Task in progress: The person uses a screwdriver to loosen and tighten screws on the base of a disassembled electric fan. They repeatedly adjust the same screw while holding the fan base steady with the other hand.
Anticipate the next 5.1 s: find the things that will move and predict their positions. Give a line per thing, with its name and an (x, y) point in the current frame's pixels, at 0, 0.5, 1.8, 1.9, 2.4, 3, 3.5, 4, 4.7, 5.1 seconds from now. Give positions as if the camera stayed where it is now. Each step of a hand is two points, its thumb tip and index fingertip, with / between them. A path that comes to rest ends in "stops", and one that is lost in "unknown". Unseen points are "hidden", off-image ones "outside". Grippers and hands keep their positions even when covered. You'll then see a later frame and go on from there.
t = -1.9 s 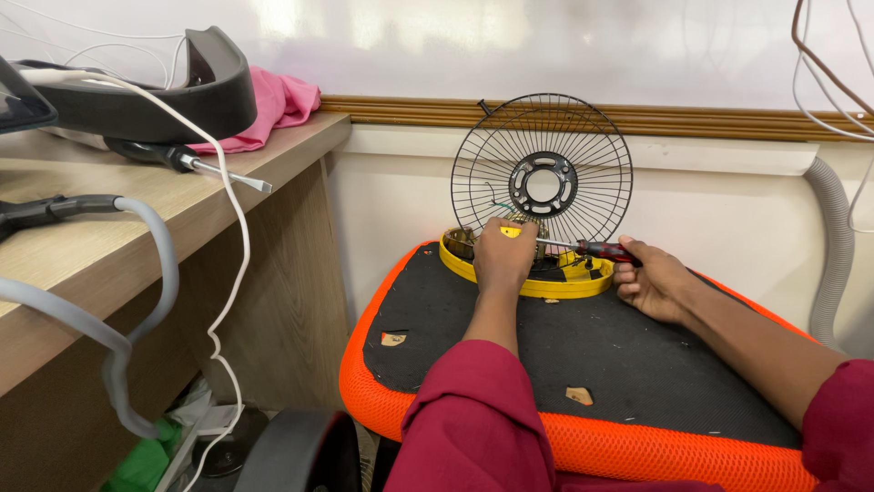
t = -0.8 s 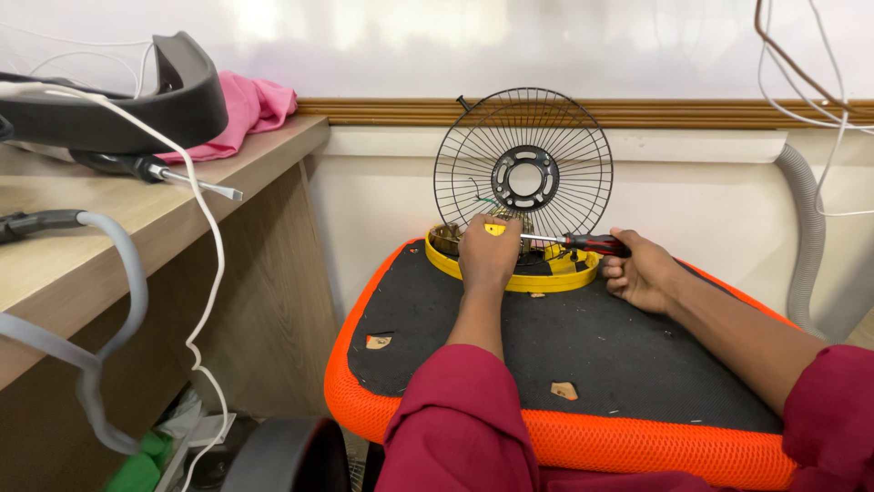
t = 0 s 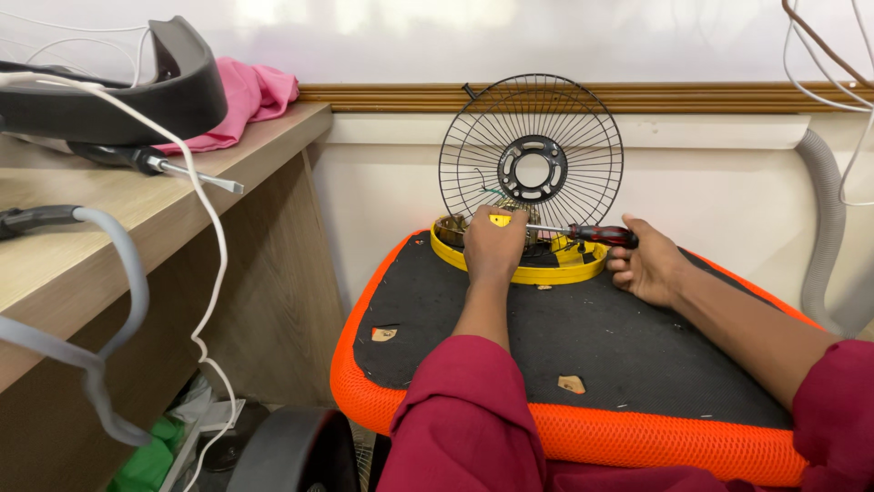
red and black handled screwdriver: (579, 232) (579, 230) (579, 232) (580, 234) (582, 233) (581, 230) (575, 231) (578, 222) stops
left hand: (521, 214)/(506, 217) (517, 214)/(505, 219) (519, 213)/(507, 219) (522, 215)/(508, 220) (523, 216)/(509, 219) (522, 213)/(509, 218) (515, 212)/(502, 218) (514, 205)/(502, 213) (504, 201)/(495, 213) (507, 203)/(497, 213)
right hand: (627, 222)/(616, 241) (627, 215)/(619, 237) (622, 219)/(617, 240) (618, 220)/(615, 238) (618, 226)/(613, 240) (629, 212)/(620, 235) (623, 212)/(613, 238) (627, 198)/(624, 220) (627, 199)/(624, 202) (625, 200)/(622, 215)

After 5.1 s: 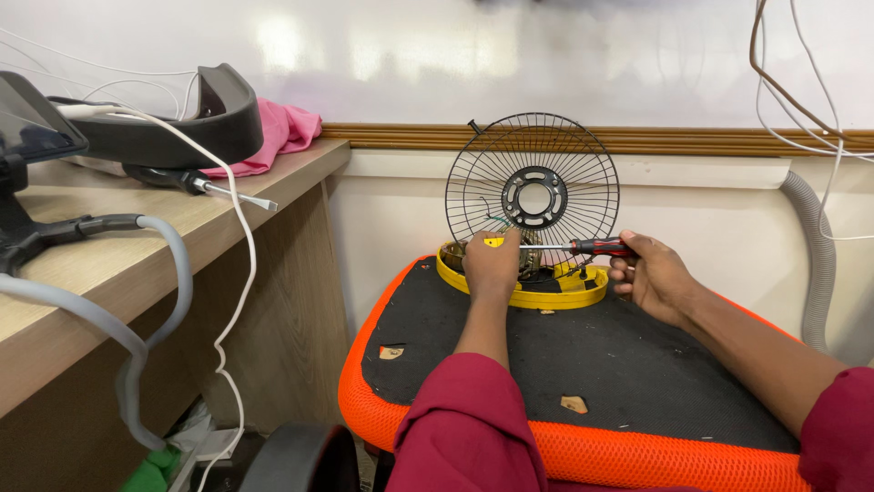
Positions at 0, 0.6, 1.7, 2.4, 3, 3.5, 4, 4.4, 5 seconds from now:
right hand: (625, 232)/(622, 246) (628, 230)/(624, 238) (621, 236)/(627, 251) (624, 251)/(620, 264) (623, 235)/(624, 249) (621, 243)/(619, 263) (622, 235)/(620, 254) (635, 228)/(623, 256) (628, 238)/(630, 259)

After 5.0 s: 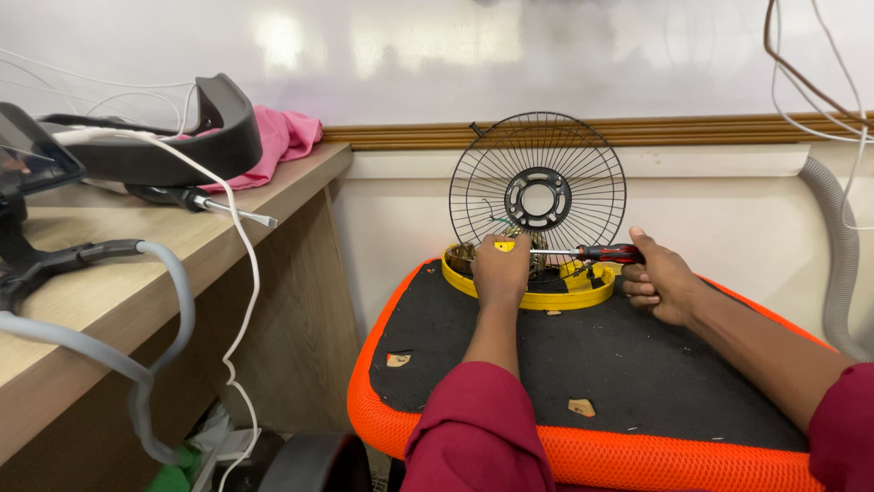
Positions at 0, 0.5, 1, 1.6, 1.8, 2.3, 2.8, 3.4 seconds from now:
red and black handled screwdriver: (586, 253) (586, 254) (583, 252) (634, 218) (619, 227) (581, 223) (564, 263) (555, 276)
small yellow plastic fan housing: (504, 250) (505, 250) (503, 250) (517, 255) (528, 250) (517, 234) (479, 238) (478, 236)
left hand: (524, 237)/(511, 245) (525, 238)/(513, 246) (523, 239)/(510, 245) (509, 223)/(514, 233) (520, 217)/(528, 225) (501, 206)/(510, 208) (471, 215)/(471, 229) (496, 221)/(469, 229)
right hand: (633, 236)/(635, 257) (628, 236)/(627, 257) (628, 238)/(628, 255) (695, 223)/(679, 238) (676, 232)/(661, 243) (623, 240)/(600, 242) (586, 260)/(590, 274) (574, 272)/(577, 290)

